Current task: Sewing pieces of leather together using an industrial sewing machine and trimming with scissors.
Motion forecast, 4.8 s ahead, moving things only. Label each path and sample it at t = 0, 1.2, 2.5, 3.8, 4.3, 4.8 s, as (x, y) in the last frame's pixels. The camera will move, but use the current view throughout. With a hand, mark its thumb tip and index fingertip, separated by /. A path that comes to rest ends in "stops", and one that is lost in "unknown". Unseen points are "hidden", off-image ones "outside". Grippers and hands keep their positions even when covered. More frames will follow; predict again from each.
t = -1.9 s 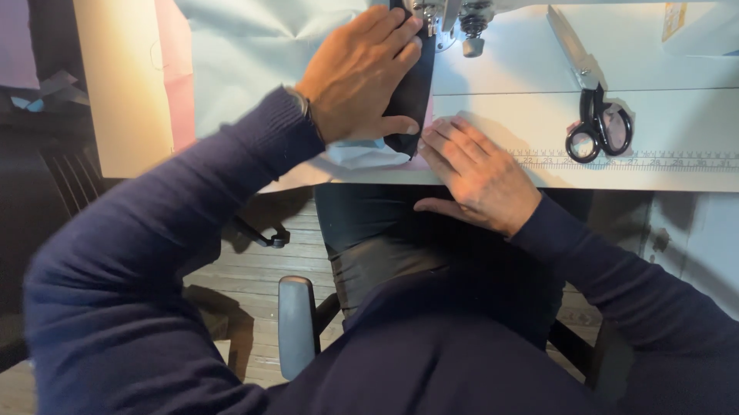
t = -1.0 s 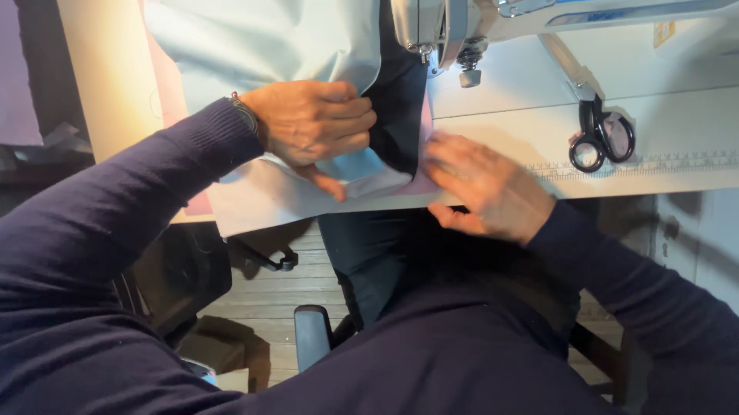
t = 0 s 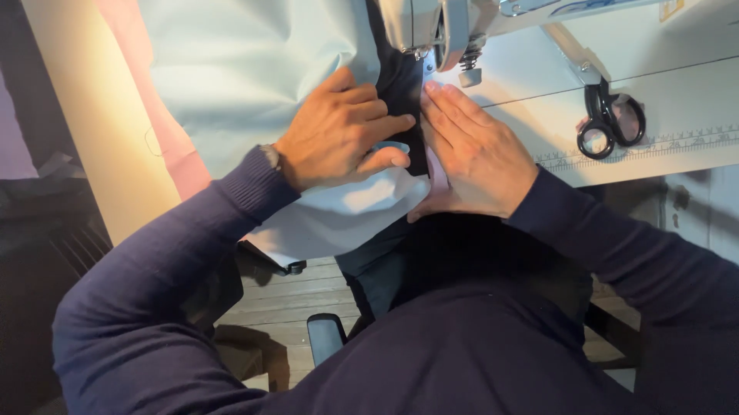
light blue leather panel assembly with white, black and pink sections: (260, 69) (258, 116) (208, 61) (193, 50) (281, 95) (283, 107)
left hand: (409, 161)/(406, 115) (396, 208)/(410, 181) (378, 97)/(383, 18) (374, 100)/outside unknown
right hand: (409, 217)/(419, 112) (433, 168)/(419, 150) (436, 180)/(424, 149) (435, 169)/(428, 136) (432, 160)/(424, 127) (431, 170)/(419, 135)

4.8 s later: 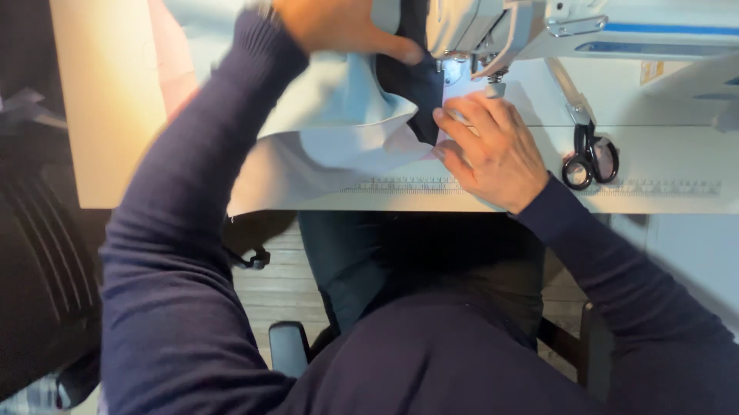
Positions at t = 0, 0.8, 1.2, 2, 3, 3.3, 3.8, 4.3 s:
light blue leather panel assembly with white, black and pink sections: (318, 69) (282, 88) (279, 96) (281, 107) (288, 91) (292, 69) (292, 50) (295, 20)
right hand: (445, 152)/(440, 117) (447, 173)/(441, 139) (448, 175)/(437, 159) (451, 167)/(436, 152) (448, 168)/(433, 146) (443, 151)/(435, 141) (447, 148)/(438, 133) (441, 144)/(443, 133)

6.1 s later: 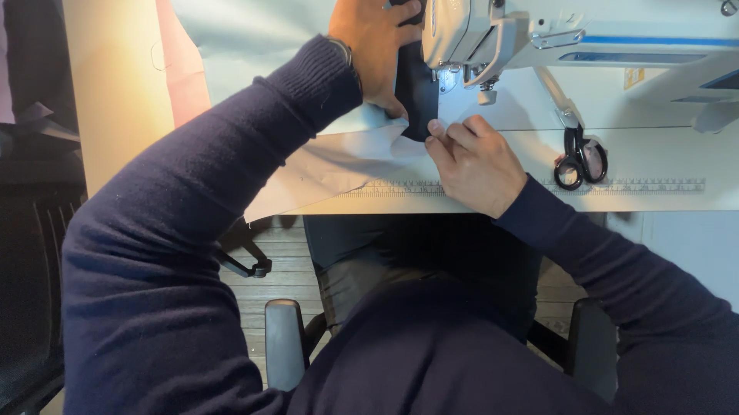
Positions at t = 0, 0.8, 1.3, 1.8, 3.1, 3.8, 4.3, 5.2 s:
light blue leather panel assembly with white, black and pink sections: (271, 29) (235, 41) (329, 62) (247, 76) (271, 112) (278, 106) (287, 102) (284, 93)
left hand: (397, 114)/(420, 18) (395, 94)/(397, 43) unknown
right hand: (443, 155)/(439, 141) (441, 160)/(438, 128) (439, 158)/(432, 112) (439, 165)/(422, 124) (438, 191)/(412, 162) (421, 192)/(400, 159) (416, 212)/(404, 161) (367, 214)/(410, 169)

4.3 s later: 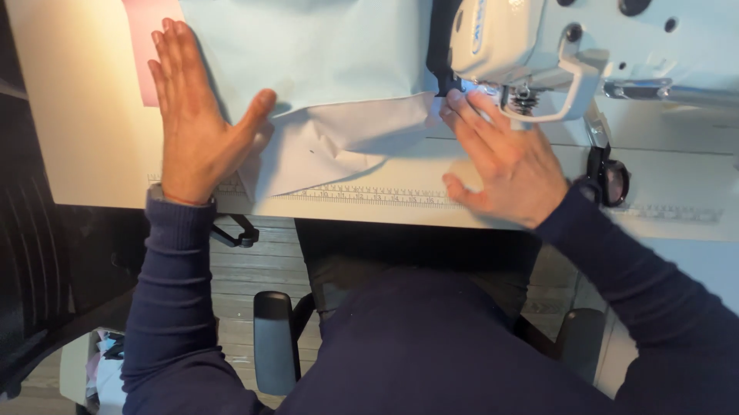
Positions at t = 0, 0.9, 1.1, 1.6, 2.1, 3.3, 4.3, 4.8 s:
light blue leather panel assembly with white, black and pink sections: (312, 23) (311, 9) (313, 5) outside outside outside outside outside
left hand: (273, 104)/(175, 27) (264, 104)/(192, 34) (264, 105)/(205, 38) (267, 102)/(183, 31) (268, 86)/(177, 9) (263, 83)/(185, 9) (265, 84)/(178, 10) (264, 81)/(174, 16)
right hand: (451, 172)/(446, 111) (396, 171)/(451, 122) (396, 168)/(452, 121) (399, 167)/(456, 117) (399, 154)/(459, 106) (665, 188)/(706, 142) (672, 173)/(703, 165) (678, 190)/(717, 180)

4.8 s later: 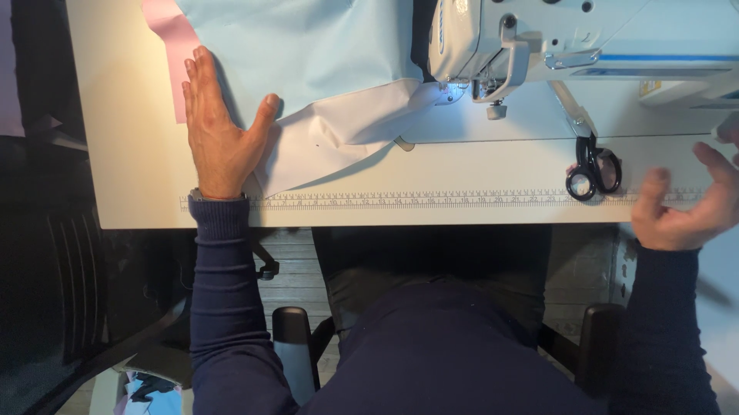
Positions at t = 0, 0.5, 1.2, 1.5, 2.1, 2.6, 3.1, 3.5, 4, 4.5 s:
light blue leather panel assembly with white, black and pink sections: (306, 23) (301, 12) (297, 185) (305, 207) (306, 206) (312, 211) (309, 196) (322, 193) (310, 190) (317, 188)
left hand: (273, 100)/(199, 51) (250, 111)/(211, 74) (356, 282)/(304, 242) (397, 158)/(402, 123) (387, 134)/(406, 121) (420, 129)/(441, 105) (387, 118)/(404, 99) (375, 97)/(379, 88) (419, 151)/(419, 133) (427, 131)/(447, 103)

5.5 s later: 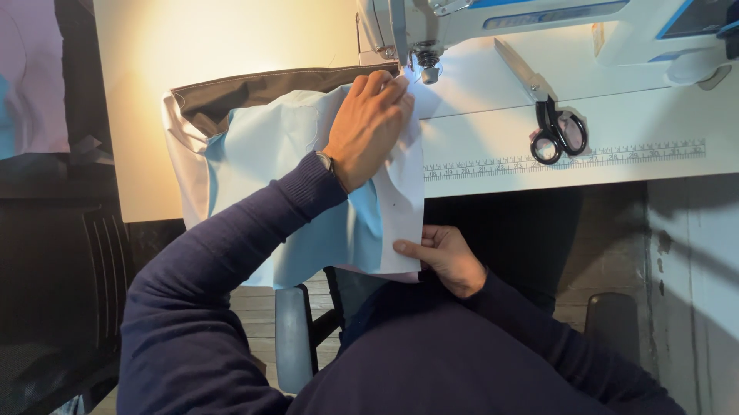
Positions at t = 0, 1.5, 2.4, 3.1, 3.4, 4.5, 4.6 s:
light blue leather panel assembly with white, black and pink sections: (298, 184) (294, 188) (285, 177) (293, 173) (290, 176) (292, 216) (297, 217)
left hand: (397, 114)/(405, 90) (368, 110)/(377, 108) (349, 90)/(368, 83) (378, 109)/(377, 74) (380, 96)/(386, 82) (160, 247)/(147, 248) (174, 265)/(171, 264)
right hand: (399, 244)/(393, 239) (432, 235)/(446, 242) (407, 124)/(406, 87) (418, 113)/(417, 87) (417, 109)/(423, 74) (426, 183)/(417, 151) (429, 186)/(418, 155)

